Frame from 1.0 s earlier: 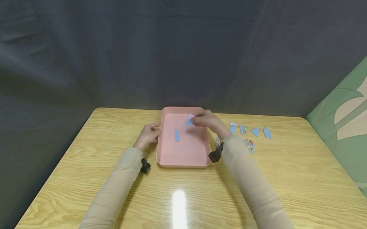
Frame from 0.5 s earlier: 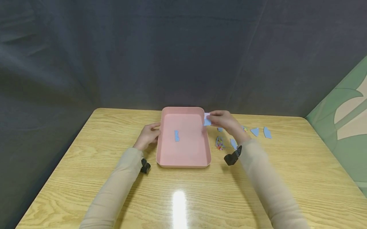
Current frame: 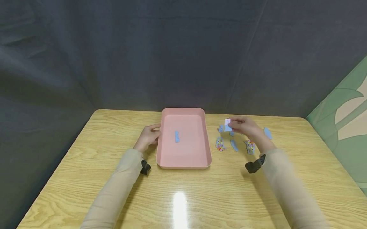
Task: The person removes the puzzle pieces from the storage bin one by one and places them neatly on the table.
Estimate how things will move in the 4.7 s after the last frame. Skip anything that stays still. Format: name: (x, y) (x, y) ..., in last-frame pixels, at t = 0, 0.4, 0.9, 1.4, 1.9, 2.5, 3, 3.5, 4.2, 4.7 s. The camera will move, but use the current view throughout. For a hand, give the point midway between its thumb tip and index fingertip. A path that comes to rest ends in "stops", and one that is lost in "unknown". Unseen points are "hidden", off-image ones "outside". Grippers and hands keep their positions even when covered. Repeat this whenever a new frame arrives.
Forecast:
blue and pale pink puzzle piece: (228, 125) (244, 133) (257, 141) (261, 146) stops
right hand: (233, 122) (250, 130) (264, 139) (268, 144) (269, 145) (263, 134) (234, 121) (207, 124) (190, 127) (182, 132)

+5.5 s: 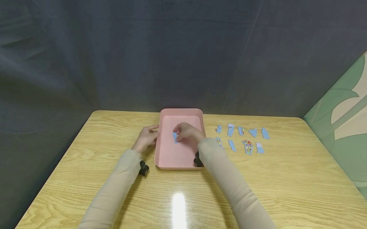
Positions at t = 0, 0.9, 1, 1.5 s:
narrow blue puzzle piece: (175, 137) (176, 136) (175, 135) (177, 127)
right hand: (178, 137) (180, 134) (180, 133) (181, 124)

